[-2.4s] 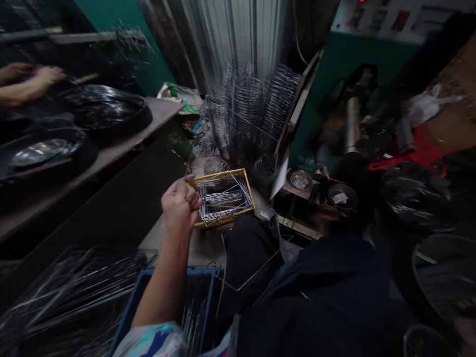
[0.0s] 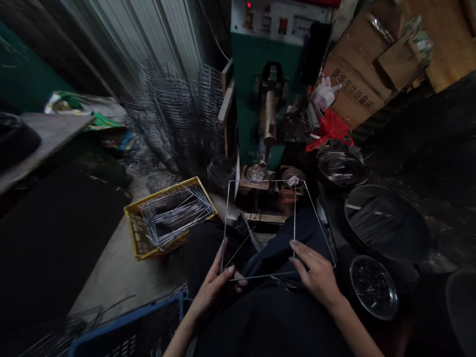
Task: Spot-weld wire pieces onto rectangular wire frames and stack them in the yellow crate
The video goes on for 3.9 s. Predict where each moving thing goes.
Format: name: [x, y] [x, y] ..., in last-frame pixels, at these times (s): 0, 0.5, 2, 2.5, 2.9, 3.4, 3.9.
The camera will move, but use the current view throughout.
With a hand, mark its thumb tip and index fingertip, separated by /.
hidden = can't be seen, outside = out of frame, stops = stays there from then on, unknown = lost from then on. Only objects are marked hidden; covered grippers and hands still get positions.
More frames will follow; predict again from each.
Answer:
rectangular wire frame: [272, 227] [269, 223] [270, 209] [269, 194] [262, 153] [257, 140] [258, 142]
straight wire rod: [295, 220] [292, 221] [271, 204] [269, 194] [262, 153] [256, 139] [257, 139]
left hand: [234, 263]/[225, 243] [231, 263]/[221, 242] [234, 250]/[224, 230] [237, 233]/[225, 212] [235, 180]/[225, 167] [235, 164]/[224, 154] [234, 164]/[224, 154]
right hand: [294, 260]/[287, 244] [292, 261]/[285, 245] [281, 257]/[270, 242] [276, 237]/[269, 223] [272, 183]/[272, 168] [270, 163]/[272, 152] [276, 159]/[281, 148]

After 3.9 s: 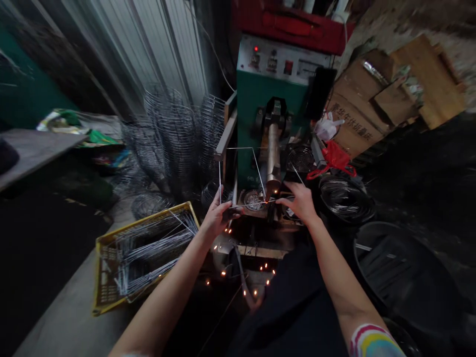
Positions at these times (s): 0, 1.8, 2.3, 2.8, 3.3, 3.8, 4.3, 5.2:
rectangular wire frame: [261, 178] hidden hidden [271, 248] [271, 245] [262, 233] [258, 227] [261, 217]
straight wire rod: [260, 175] hidden hidden [281, 264] [273, 260] hidden hidden hidden
short wire piece: hidden hidden hidden [374, 289] [325, 253] [266, 228] [263, 223] [264, 215]
right hand: [280, 197]/[286, 184] [389, 338]/[388, 335] [399, 356]/[393, 341] [382, 300]/[376, 297] [326, 258]/[324, 261] [269, 227]/[271, 234] [267, 221]/[270, 227] [267, 215]/[269, 219]

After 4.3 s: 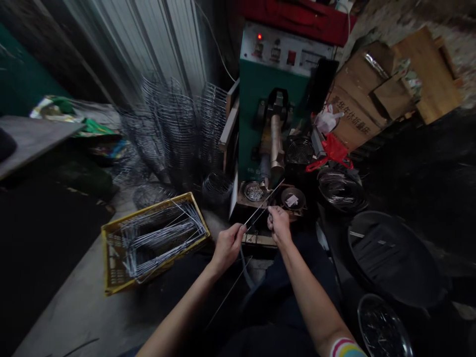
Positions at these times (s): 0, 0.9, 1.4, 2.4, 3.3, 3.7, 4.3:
rectangular wire frame: [261, 211] [263, 202] [262, 200] [261, 200] [269, 194] [269, 195] [271, 213]
short wire piece: [265, 208] [266, 201] [267, 197] [268, 195] [272, 191] hidden hidden
left hand: [245, 227]/[247, 235] [249, 220]/[252, 228] [249, 217]/[253, 224] [251, 214]/[253, 222] [257, 205]/[257, 213] [256, 205]/[254, 215] [255, 217]/[256, 220]
right hand: [269, 206]/[271, 212] [269, 201]/[271, 204] [269, 197]/[272, 200] [270, 195]/[272, 199] [277, 190]/[279, 197] [305, 241]/[305, 241] [313, 254]/[314, 253]

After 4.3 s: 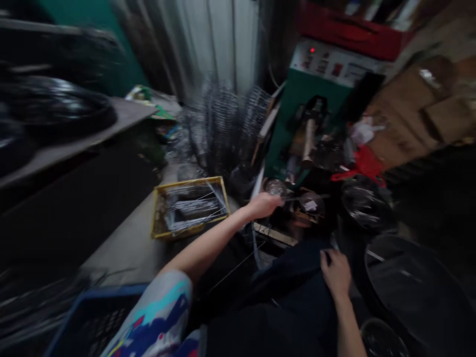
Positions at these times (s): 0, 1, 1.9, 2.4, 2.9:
rectangular wire frame: [292, 202] hidden [193, 207] [194, 209] hidden
right hand: [323, 251]/[323, 252] [315, 246]/[321, 248] [312, 244]/[318, 248] stops

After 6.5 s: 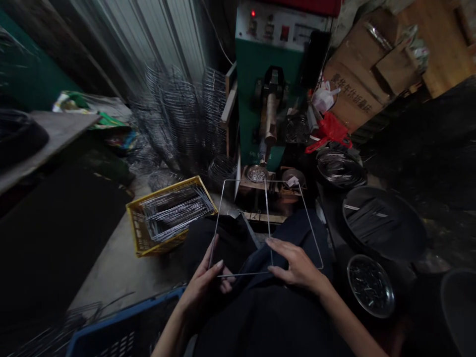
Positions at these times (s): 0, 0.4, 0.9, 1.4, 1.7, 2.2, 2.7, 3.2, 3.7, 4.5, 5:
rectangular wire frame: [265, 226] [268, 224] [266, 218] [268, 214] [268, 211] [269, 207] [269, 204] [270, 202] [268, 192] [256, 143] [252, 141]
straight wire rod: [269, 220] [265, 220] [269, 216] [270, 212] [270, 210] [271, 205] [273, 204] [272, 202] [268, 192] [256, 140] [253, 139]
left hand: [225, 260]/[214, 242] [230, 257]/[220, 239] [229, 253]/[218, 235] [230, 250]/[219, 230] [230, 247]/[219, 229] [232, 241]/[222, 223] [239, 244]/[225, 222] [239, 244]/[225, 221] [236, 227]/[224, 209] [236, 165]/[224, 156] [235, 163]/[222, 154]
right hand: [271, 270]/[264, 241] [268, 267]/[262, 239] [272, 267]/[266, 237] [276, 264]/[266, 234] [277, 261]/[267, 232] [278, 253]/[269, 226] [278, 252]/[271, 225] [277, 251]/[270, 225] [272, 234]/[268, 209] [272, 165]/[272, 156] [271, 163]/[272, 154]

